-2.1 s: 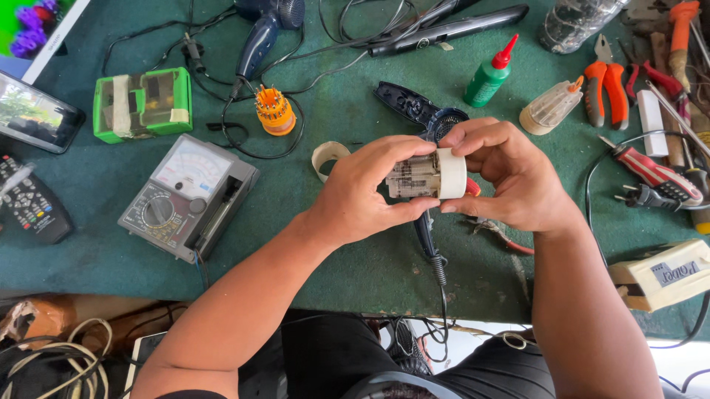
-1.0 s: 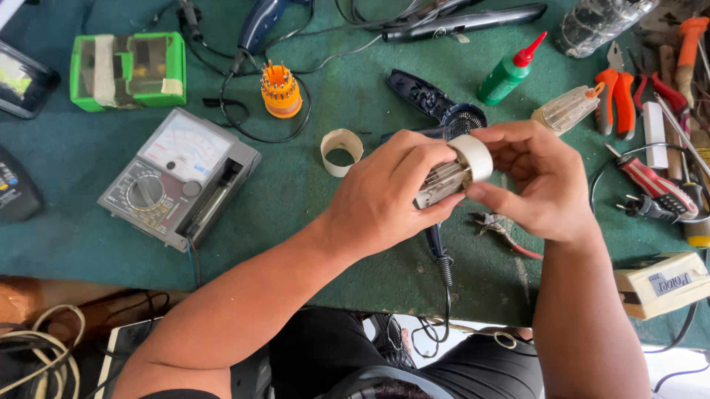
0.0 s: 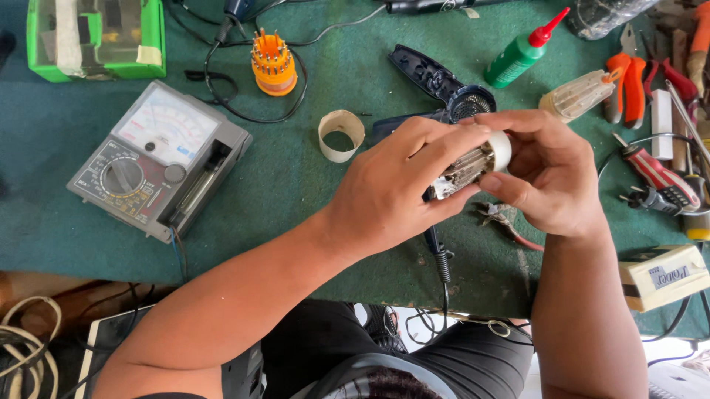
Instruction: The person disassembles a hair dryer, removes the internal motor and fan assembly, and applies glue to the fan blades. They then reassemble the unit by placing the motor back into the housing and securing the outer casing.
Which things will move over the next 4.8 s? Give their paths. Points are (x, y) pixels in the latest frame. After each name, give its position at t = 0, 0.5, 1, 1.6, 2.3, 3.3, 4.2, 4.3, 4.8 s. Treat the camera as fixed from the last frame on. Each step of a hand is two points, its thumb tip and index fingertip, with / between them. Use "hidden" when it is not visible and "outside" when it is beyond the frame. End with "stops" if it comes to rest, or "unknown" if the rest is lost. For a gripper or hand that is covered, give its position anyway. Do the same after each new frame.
heater coil and fan assembly with white ring: (474, 162) (472, 166) (476, 166) (478, 171) (477, 163) (471, 162) (473, 161) (472, 161) (453, 154)
left hand: (472, 174)/(481, 132) (475, 189)/(478, 151) (473, 190)/(482, 155) (480, 191)/(483, 152) (475, 185)/(479, 136) (479, 181)/(473, 134) (470, 181)/(471, 131) (483, 184)/(473, 126) (459, 182)/(463, 122)
right hand: (484, 182)/(487, 123) (483, 185)/(488, 130) (481, 187)/(487, 129) (491, 201)/(490, 128) (502, 182)/(484, 119) (489, 194)/(479, 122) stops

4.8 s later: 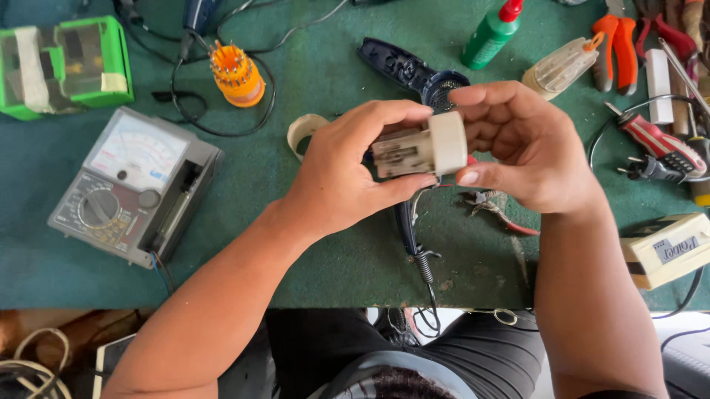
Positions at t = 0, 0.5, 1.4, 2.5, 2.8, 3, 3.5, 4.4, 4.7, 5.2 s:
heater coil and fan assembly with white ring: (422, 149) (430, 165) (433, 143) (444, 154) (449, 164) (454, 171) (452, 184) (456, 181) (453, 174) (451, 173)
left hand: (430, 177)/(424, 115) (430, 189)/(438, 121) (430, 177)/(424, 112) (443, 177)/(433, 133) (428, 176)/(442, 153) (427, 183)/(446, 165) (437, 206)/(457, 204) (453, 233)/(443, 180) (447, 207)/(440, 158) (459, 200)/(445, 148)
right hand: (463, 187)/(458, 100) (447, 212)/(461, 150) (460, 185)/(470, 135) (474, 187)/(456, 107) (464, 189)/(463, 124) (461, 193)/(471, 131) (474, 193)/(482, 137) (474, 196)/(477, 136) (466, 194)/(493, 140) (454, 202)/(475, 148)

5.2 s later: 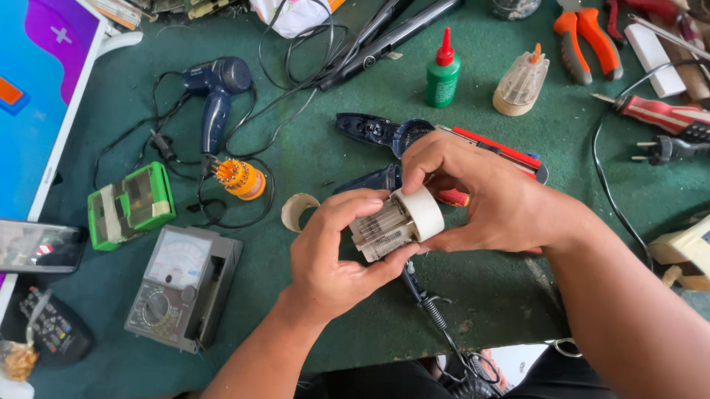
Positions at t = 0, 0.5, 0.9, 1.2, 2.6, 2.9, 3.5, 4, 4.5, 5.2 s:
heater coil and fan assembly with white ring: (396, 223) (391, 226) (372, 218) (375, 216) (386, 226) (385, 227) (368, 204) (374, 201) (382, 207) (382, 213)
left hand: (414, 246)/(374, 205) (404, 244)/(372, 210) (385, 246)/(359, 182) (378, 237)/(361, 182) (371, 253)/(363, 200) (369, 252)/(363, 198) (330, 190)/(364, 172) (347, 195)/(360, 184) (355, 202)/(360, 198) (351, 203)/(366, 182)
right hand: (415, 247)/(412, 195) (410, 250)/(410, 195) (404, 258)/(411, 185) (423, 290)/(384, 190) (411, 241)/(415, 219) (417, 235)/(442, 231) (408, 193)/(396, 164) (404, 210)/(376, 173) (394, 244)/(376, 176) (394, 247)/(376, 178)

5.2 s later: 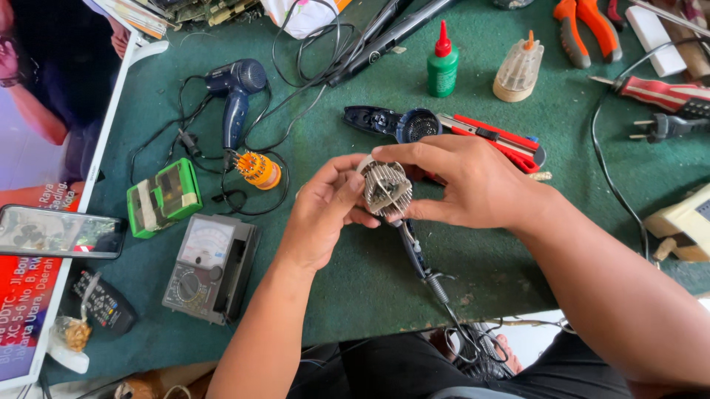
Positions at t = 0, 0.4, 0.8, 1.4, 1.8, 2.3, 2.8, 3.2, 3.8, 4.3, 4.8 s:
heater coil and fan assembly with white ring: (385, 188) (363, 210) (327, 223) (389, 300) (383, 291) (385, 286) (393, 294) (391, 300) (386, 291) (391, 287) (386, 282)
left hand: (357, 180)/(372, 162) (390, 236)/(367, 172) (355, 239)/(316, 202) (420, 301)/(384, 285) (417, 291)/(379, 275) (417, 290)/(385, 277) (404, 285)/(403, 284) (394, 297)/(408, 298) (415, 289)/(382, 290) (420, 287)/(375, 288) (422, 285)/(366, 270)
right hand: (395, 216)/(378, 156) (387, 232)/(376, 158) (402, 275)/(444, 229) (463, 306)/(493, 280) (434, 332)/(433, 320) (441, 331)/(437, 328) (435, 336)/(434, 331) (427, 334)/(428, 330) (437, 334)/(437, 331) (451, 331)/(447, 328) (465, 342)/(463, 334)

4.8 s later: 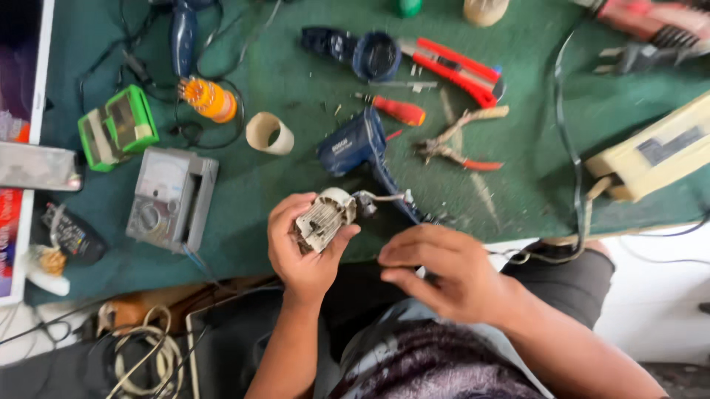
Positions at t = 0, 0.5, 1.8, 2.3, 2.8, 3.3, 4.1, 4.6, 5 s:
heater coil and fan assembly with white ring: (325, 219) (308, 224) (308, 234) (315, 236) (310, 242) stops
green bottle with red nozzle: (410, 7) (410, 7) (430, 167) (364, 208) (353, 221) (343, 229) (354, 226) (348, 229) (331, 238)
left hand: (360, 223)/(306, 208) (337, 238)/(308, 208) (341, 252)/(302, 215) (348, 258)/(309, 217) (340, 268)/(306, 224) (334, 267)/(305, 222) (333, 267)/(303, 219) (328, 269)/(304, 222) (323, 270)/(304, 223)
right hand: (382, 272)/(382, 266) (384, 7)/outside (447, 184)/(444, 100) (363, 231)/(380, 135) (351, 244)/(354, 155) (339, 254)/(335, 171) (354, 251)/(345, 169) (350, 252)/(332, 177) (331, 266)/(310, 198)

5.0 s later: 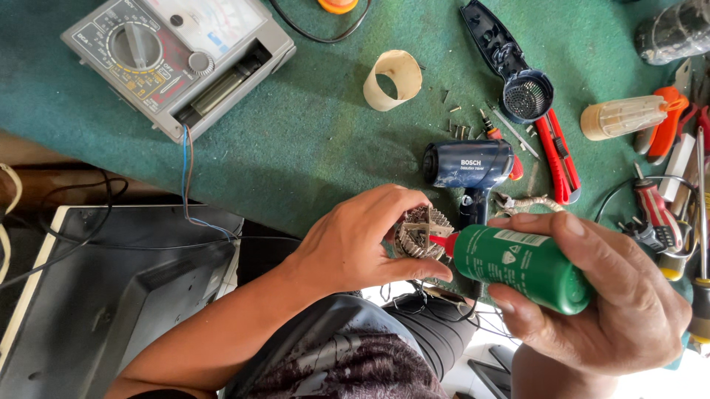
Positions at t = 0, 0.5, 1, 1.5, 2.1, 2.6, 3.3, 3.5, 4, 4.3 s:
green bottle with red nozzle: (516, 266) (505, 265) (527, 270) (552, 271) (519, 264) (518, 272) (533, 271) stops
left hand: (443, 279)/(424, 208) (445, 281)/(423, 209) (447, 277)/(425, 207) (448, 277)/(431, 207) (449, 275)/(430, 207) (448, 271)/(421, 203) (445, 262)/(418, 201) stops
right hand: (497, 294)/(569, 227) (485, 295)/(536, 228) (506, 300)/(578, 225) (544, 320)/(610, 215) (498, 297)/(567, 231) (503, 307)/(563, 239) (533, 306)/(588, 243) (534, 310)/(589, 244) (539, 309)/(597, 243) (538, 310)/(599, 239)

